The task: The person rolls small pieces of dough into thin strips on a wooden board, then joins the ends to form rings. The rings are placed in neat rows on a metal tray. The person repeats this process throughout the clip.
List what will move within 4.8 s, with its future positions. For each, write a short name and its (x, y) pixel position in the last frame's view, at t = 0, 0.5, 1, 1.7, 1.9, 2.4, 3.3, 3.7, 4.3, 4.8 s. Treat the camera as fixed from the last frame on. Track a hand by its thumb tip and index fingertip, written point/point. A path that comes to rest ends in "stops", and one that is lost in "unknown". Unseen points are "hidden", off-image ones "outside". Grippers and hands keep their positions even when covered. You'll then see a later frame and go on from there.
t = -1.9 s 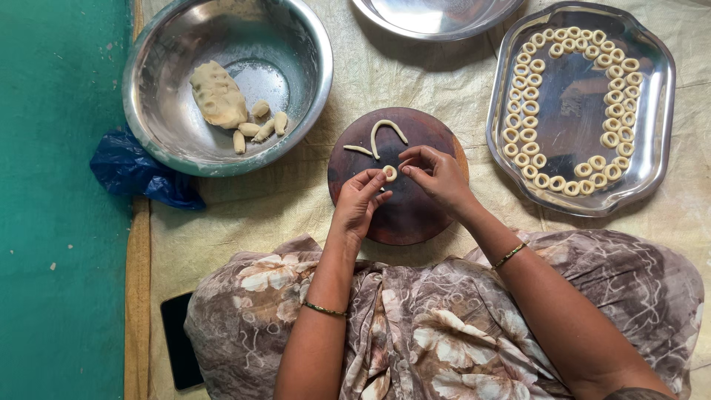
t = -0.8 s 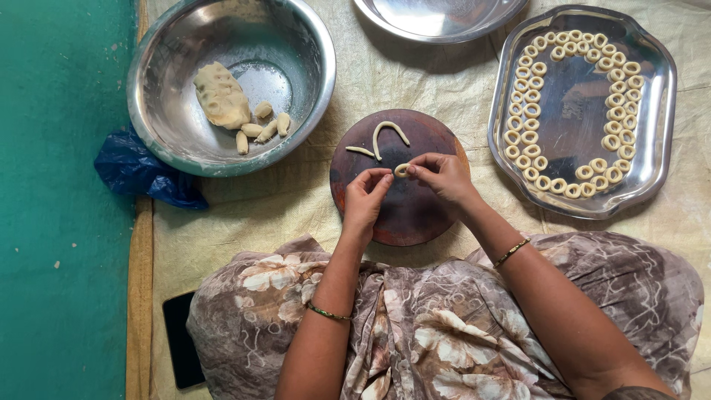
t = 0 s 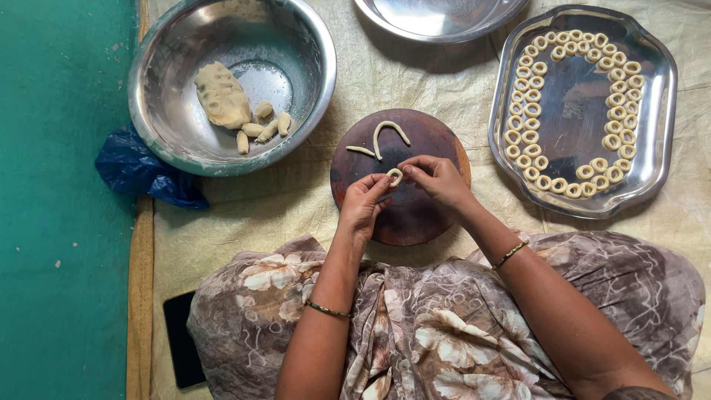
small dough ring: (394, 177) (393, 173) (402, 177) (553, 125) (625, 121) (625, 151) (560, 151) (593, 52) (560, 59) (557, 56)
left hand: (386, 177)/(391, 177) (390, 180)/(391, 175) (397, 183)/(400, 181) (394, 186)/(397, 183) (393, 188)/(395, 185) (398, 195)/(398, 191) (406, 192)/(404, 191) (423, 191)/(422, 188) (429, 185)/(427, 181) (427, 187)/(425, 182)
right hand: (406, 168)/(399, 168) (406, 169)/(400, 168) (403, 177)/(398, 169) (557, 122)/(556, 115) (624, 126)/(629, 120) (627, 150)/(628, 148) (567, 150)/(565, 145) (597, 50)/(601, 45) (564, 56)/(569, 53) (558, 56)/(565, 52)

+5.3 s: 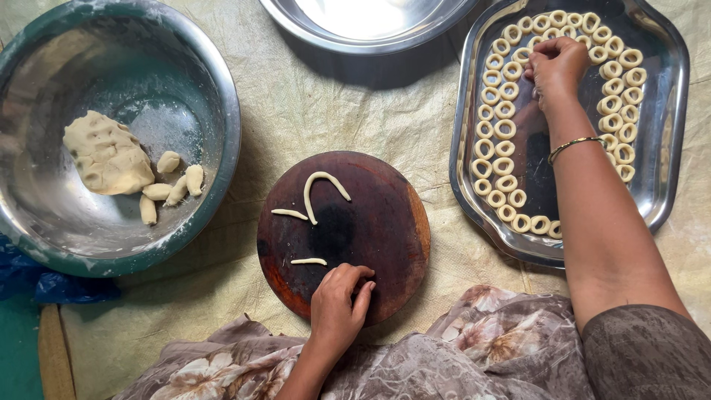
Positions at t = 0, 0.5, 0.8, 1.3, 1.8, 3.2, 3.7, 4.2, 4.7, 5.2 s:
right hand: (531, 53)/(533, 49) (537, 62)/(531, 59) (524, 63)/(531, 63) (524, 77)/(522, 78) (502, 94)/(513, 99) (557, 71)/(558, 50) (546, 63)/(533, 50) (544, 60)/(528, 52) (557, 61)/(550, 43) (564, 59)/(556, 51)

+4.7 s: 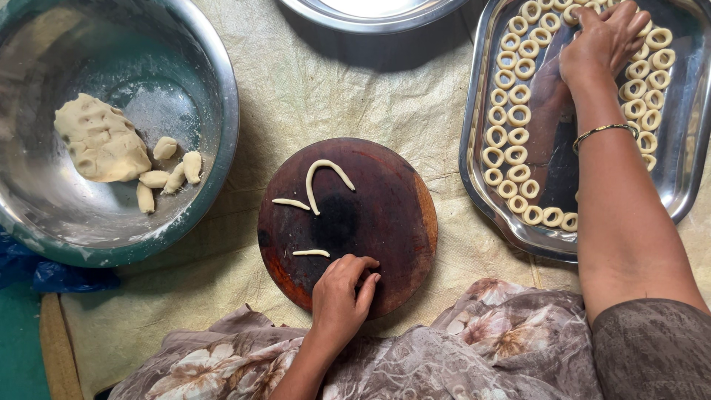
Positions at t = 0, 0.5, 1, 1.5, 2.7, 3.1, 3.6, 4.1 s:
right hand: (582, 38)/(576, 17) (590, 35)/(582, 26) (589, 39)/(591, 17) (596, 34)/(589, 26) (611, 48)/(600, 35) (656, 30)/(646, 15) (633, 47)/(626, 43) (633, 47)/(622, 39)

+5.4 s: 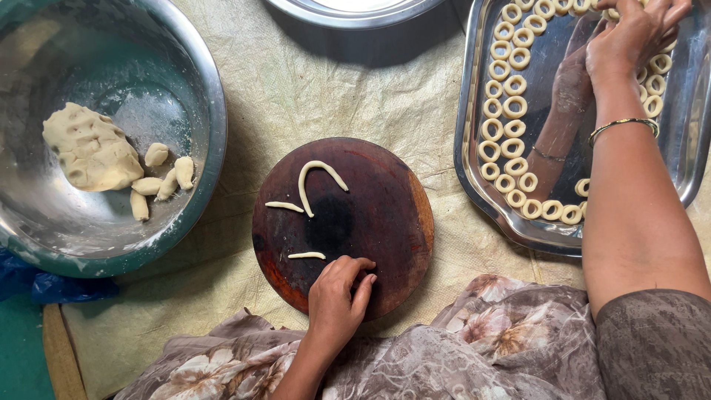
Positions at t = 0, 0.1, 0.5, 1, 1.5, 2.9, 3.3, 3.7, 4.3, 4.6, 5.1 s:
right hand: (611, 34)/(605, 21) (614, 34)/(599, 24) (601, 30)/(587, 25) (591, 37)/(574, 30) (578, 34)/(555, 29) (571, 31)/(552, 30) (558, 34)/(538, 32) (550, 39)/(528, 39) (547, 40)/(544, 31) (541, 52)/(554, 15) (563, 50)/(538, 45)

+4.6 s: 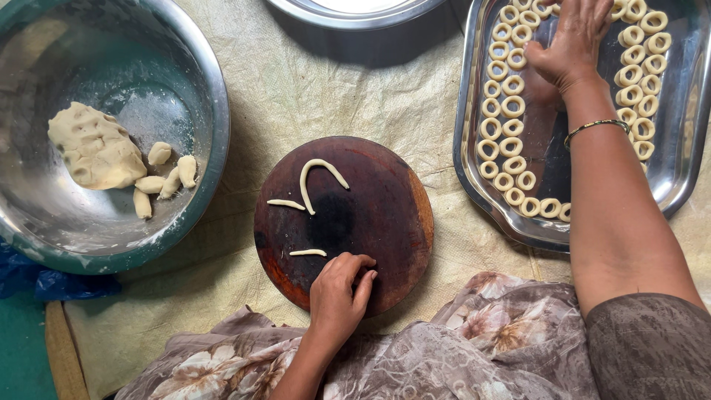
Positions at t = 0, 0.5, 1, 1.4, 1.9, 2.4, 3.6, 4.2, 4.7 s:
right hand: (538, 52)/(552, 14) (560, 50)/(535, 44) (543, 57)/(521, 61) (545, 57)/(523, 55) (535, 69)/(525, 62) (528, 94)/(517, 87) (541, 80)/(514, 73) (516, 83)/(501, 75) (516, 83)/(500, 74)

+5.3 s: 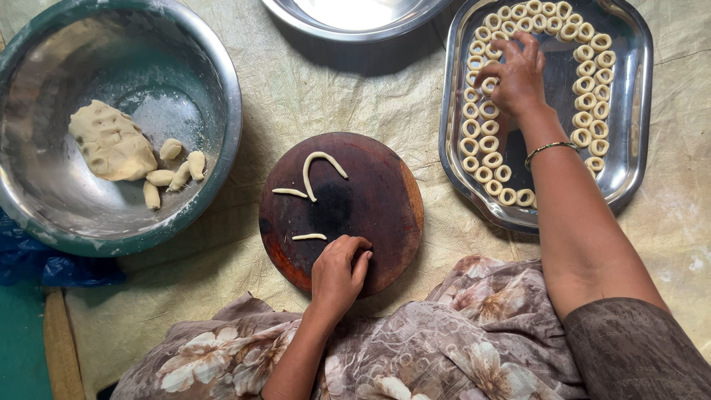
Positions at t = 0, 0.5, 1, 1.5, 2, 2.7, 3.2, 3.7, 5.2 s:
right hand: (491, 92)/(477, 85) (487, 94)/(472, 93) (486, 92)/(474, 87) (534, 110)/(533, 86) (510, 121)/(495, 112) (496, 120)/(487, 111) (498, 119)/(487, 108) (507, 116)/(489, 113) (499, 126)/(486, 121)

